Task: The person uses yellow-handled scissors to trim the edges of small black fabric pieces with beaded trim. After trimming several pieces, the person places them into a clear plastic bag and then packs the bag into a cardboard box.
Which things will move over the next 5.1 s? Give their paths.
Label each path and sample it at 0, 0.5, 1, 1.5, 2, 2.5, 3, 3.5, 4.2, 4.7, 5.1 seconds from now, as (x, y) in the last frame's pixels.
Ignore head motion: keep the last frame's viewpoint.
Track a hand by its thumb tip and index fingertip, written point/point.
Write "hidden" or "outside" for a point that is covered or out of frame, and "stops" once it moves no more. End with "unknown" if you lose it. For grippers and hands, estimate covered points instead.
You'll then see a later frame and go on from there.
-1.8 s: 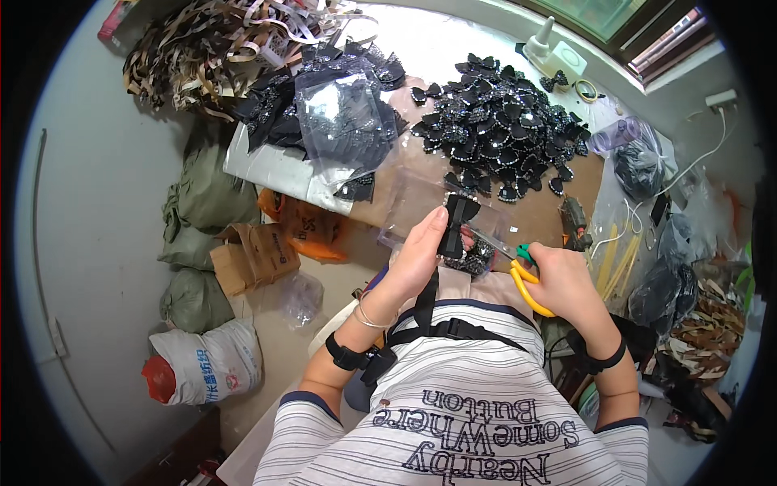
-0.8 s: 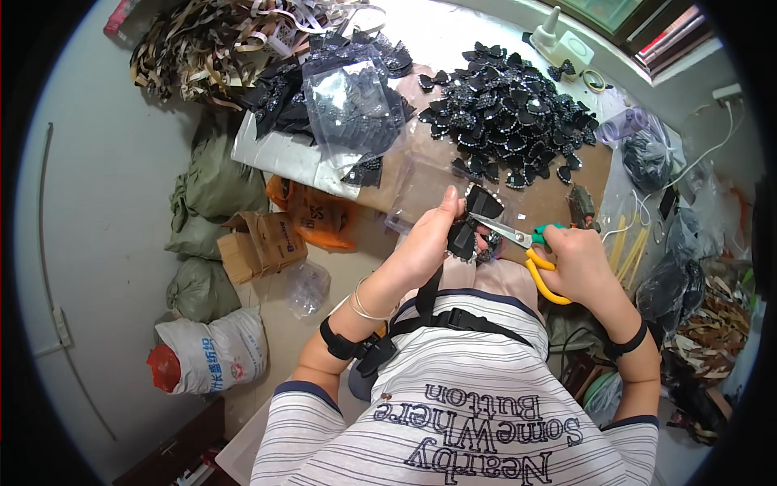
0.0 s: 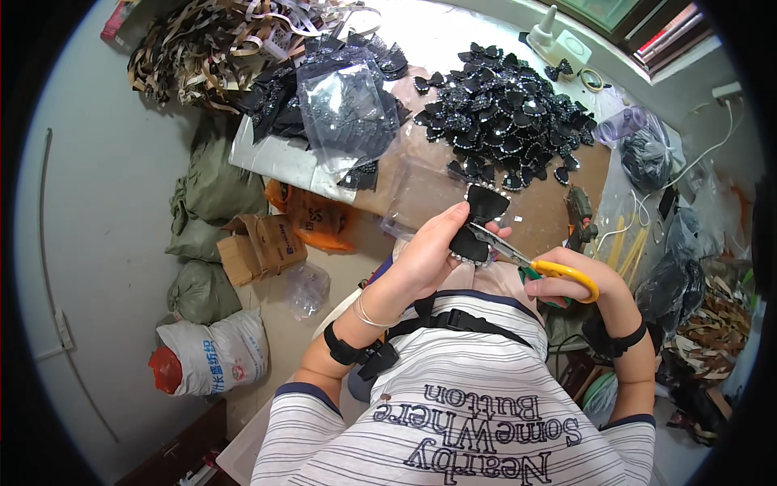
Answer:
yellow and green scissors: (534, 266) (536, 258) (550, 245) (552, 247) (510, 252) (515, 256) (519, 250) (527, 248) (539, 243) (536, 270) (535, 269)
black beaded bow: hidden hidden hidden (447, 233) (447, 222) (454, 222) (460, 225) (465, 229) (479, 227) (475, 218) (477, 219)
left hand: (462, 203)/(492, 213) (470, 190)/(501, 199) (470, 140)/(470, 152) (449, 239)/(437, 211) (437, 184)/(454, 174) (444, 193)/(471, 184) (448, 194)/(480, 186) (462, 191)/(493, 199) (482, 187)/(511, 198) (472, 180)/(502, 183) (470, 183)/(503, 181)
right hand: (529, 292)/(541, 298) (530, 280)/(546, 286) (538, 262)/(547, 274) (534, 261)/(540, 270) (512, 262)/(524, 257) (517, 268)/(535, 258) (520, 264)/(535, 249) (529, 264)/(546, 249) (541, 252)/(556, 246) (531, 290)/(539, 285) (534, 292)/(530, 289)

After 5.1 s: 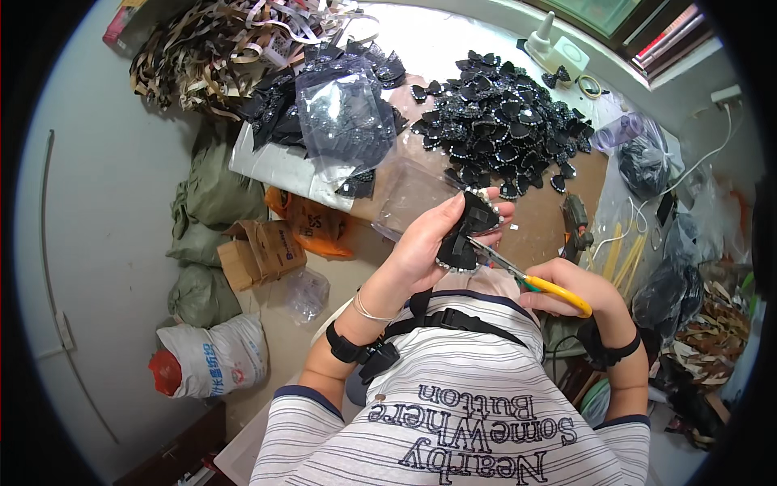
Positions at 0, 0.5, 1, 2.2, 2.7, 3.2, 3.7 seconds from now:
yellow and green scissors: (526, 279) (524, 274) (523, 274) (508, 247) (515, 245) (515, 254) (516, 271)
black beaded bow: (467, 231) (472, 229) (465, 198) hidden hidden hidden hidden
black beaded bow: hidden hidden hidden (450, 216) (446, 224) (453, 232) (454, 220)
left hand: (460, 196)/(494, 193) (458, 191)/(495, 187) (452, 167)/(476, 161) (438, 191)/(467, 199) (430, 193)/(468, 206) (442, 197)/(478, 217) (438, 188)/(475, 205)
right hand: (524, 302)/(521, 298) (519, 297)/(530, 300) (514, 292)/(532, 297) (512, 259)/(523, 247) (522, 256)/(532, 242) (521, 263)/(536, 256) (513, 291)/(530, 286)

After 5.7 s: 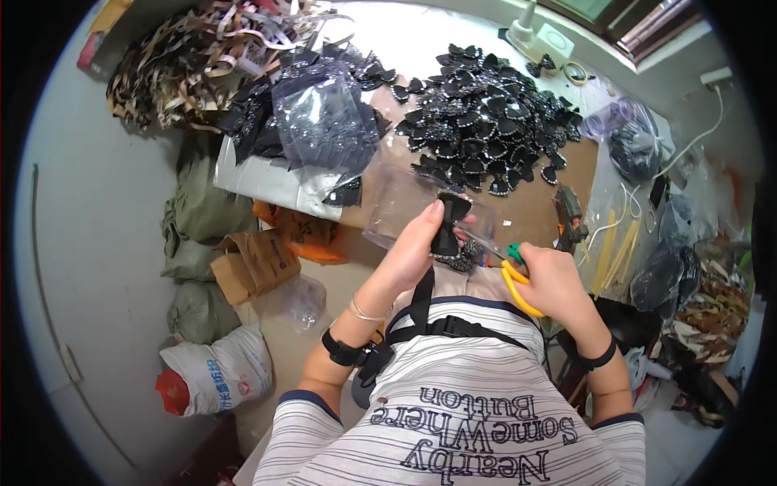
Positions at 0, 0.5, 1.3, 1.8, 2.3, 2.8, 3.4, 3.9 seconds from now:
yellow and green scissors: (505, 261) (511, 259) (516, 281) (508, 276) (498, 261) (588, 125) (539, 135) (567, 184)
black beaded bow: (449, 224) (450, 243) (457, 237) (452, 235) (444, 215) (529, 233) (568, 261) hidden
left hand: (435, 199)/(464, 205) (436, 213)/(478, 226) (440, 204)/(481, 218) (432, 197)/(480, 209) (426, 180)/(474, 190) (537, 267)/(544, 222) (585, 293)/(579, 264) (458, 86)/(471, 106)
right hand: (511, 273)/(523, 263) (517, 267)/(532, 256) (512, 301)/(529, 293) (502, 304)/(517, 308) (494, 286)/(507, 289) (571, 147)/(578, 174) (544, 135)/(558, 136) (553, 198)/(563, 203)

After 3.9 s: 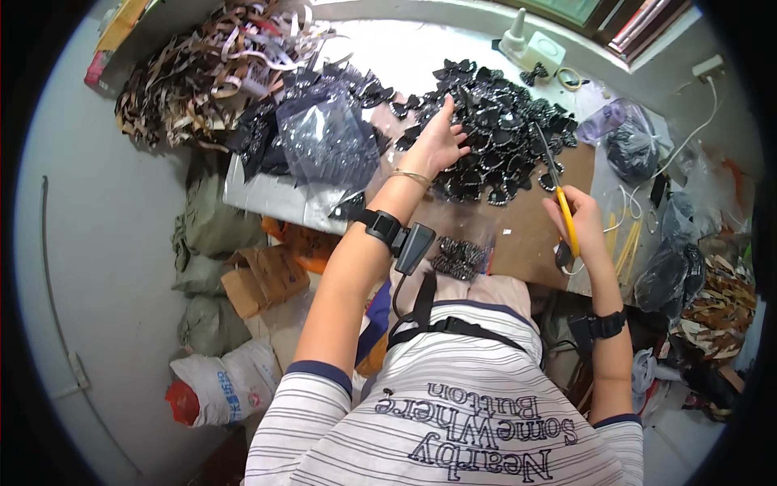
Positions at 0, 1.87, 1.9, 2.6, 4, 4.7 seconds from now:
yellow and green scissors: (559, 191) (547, 159) (547, 166) (519, 240) (519, 252) (528, 249)
left hand: (452, 103)/(467, 121) (458, 174)/(462, 172) (454, 188)/(456, 187) (426, 236)/(422, 227) (419, 206)/(454, 206) (435, 208)/(468, 216)
right hand: (546, 205)/(556, 210) (521, 172)/(528, 177) (521, 180)/(528, 185) (506, 256)/(510, 259) (516, 267)/(524, 248) (533, 262)/(545, 243)

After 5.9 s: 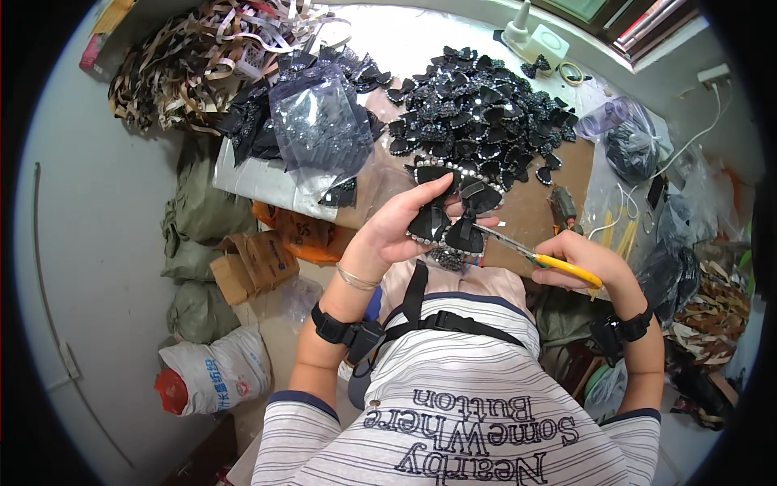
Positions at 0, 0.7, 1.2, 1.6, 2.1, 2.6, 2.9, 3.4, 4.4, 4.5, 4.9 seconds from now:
yellow and green scissors: (535, 258) (535, 259) (549, 260) (534, 237) (530, 232) (539, 255) (538, 258) (530, 261) (529, 259) (527, 257) (521, 252)
pair of black beaded bows: (454, 209) (462, 217) (455, 209) (470, 222) (475, 230) (474, 222) (472, 225) (473, 232) (483, 236) (480, 234) (478, 225)
left hand: (445, 174)/(485, 188) (452, 180)/(491, 194) (436, 167)/(486, 188) (444, 165)/(499, 206) (449, 169)/(508, 212) (446, 156)/(503, 194) (445, 160)/(504, 198) (444, 169)/(503, 204) (444, 174)/(498, 213) (441, 173)/(497, 210) (439, 165)/(495, 201)
right hand: (536, 281)/(550, 279) (534, 282)/(550, 281) (540, 279)/(553, 276) (539, 253)/(554, 238) (538, 241)/(556, 229) (544, 270)/(558, 256) (539, 280)/(556, 270) (529, 286)/(543, 278) (528, 286)/(541, 286) (527, 285)/(539, 286) (522, 277)/(537, 276)

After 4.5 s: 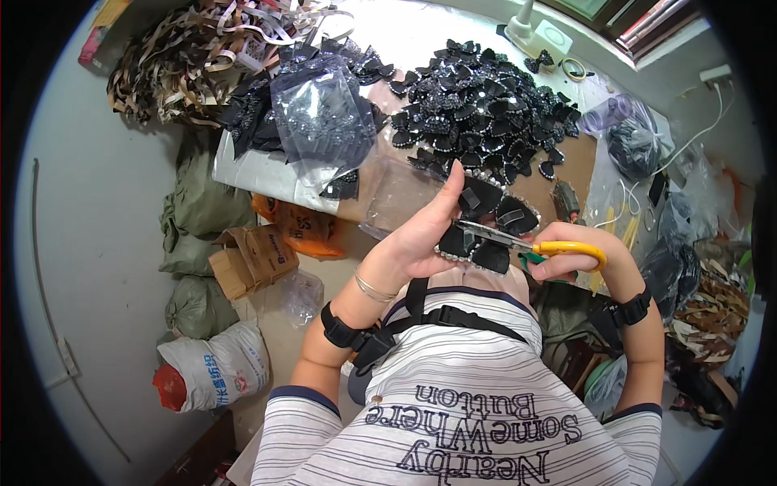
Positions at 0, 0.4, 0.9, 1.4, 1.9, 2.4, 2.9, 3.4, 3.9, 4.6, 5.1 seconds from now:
yellow and green scissors: (534, 249) (527, 244) (580, 226) (549, 222) (515, 221) (531, 229) (538, 234) (542, 250) (544, 226) (578, 160) (538, 92)
pair of black beaded bows: (488, 225) (486, 216) (453, 96) hidden hidden hidden hidden hidden hidden hidden hidden
black beaded bow: hidden hidden hidden (434, 210) (453, 186) (470, 199) (473, 202) (478, 197) (491, 175) (505, 87) (471, 93)
left hand: (449, 163)/(505, 201) (446, 154)/(503, 192) (466, 104)/(457, 104) (432, 216)/(429, 200) (438, 152)/(475, 156) (454, 158)/(492, 165) (457, 159)/(498, 173) (459, 155)/(501, 163) (476, 131)/(510, 140) (510, 97)/(504, 79) (459, 81)/(485, 87)
right hand: (534, 277)/(546, 279) (528, 270)/(543, 269) (568, 246)/(576, 253) (534, 239)/(541, 245) (517, 237)/(529, 220) (536, 242)/(550, 227) (539, 247)/(557, 239) (538, 275)/(548, 271) (536, 246)/(554, 257) (556, 160)/(551, 171) (516, 103)/(511, 104)

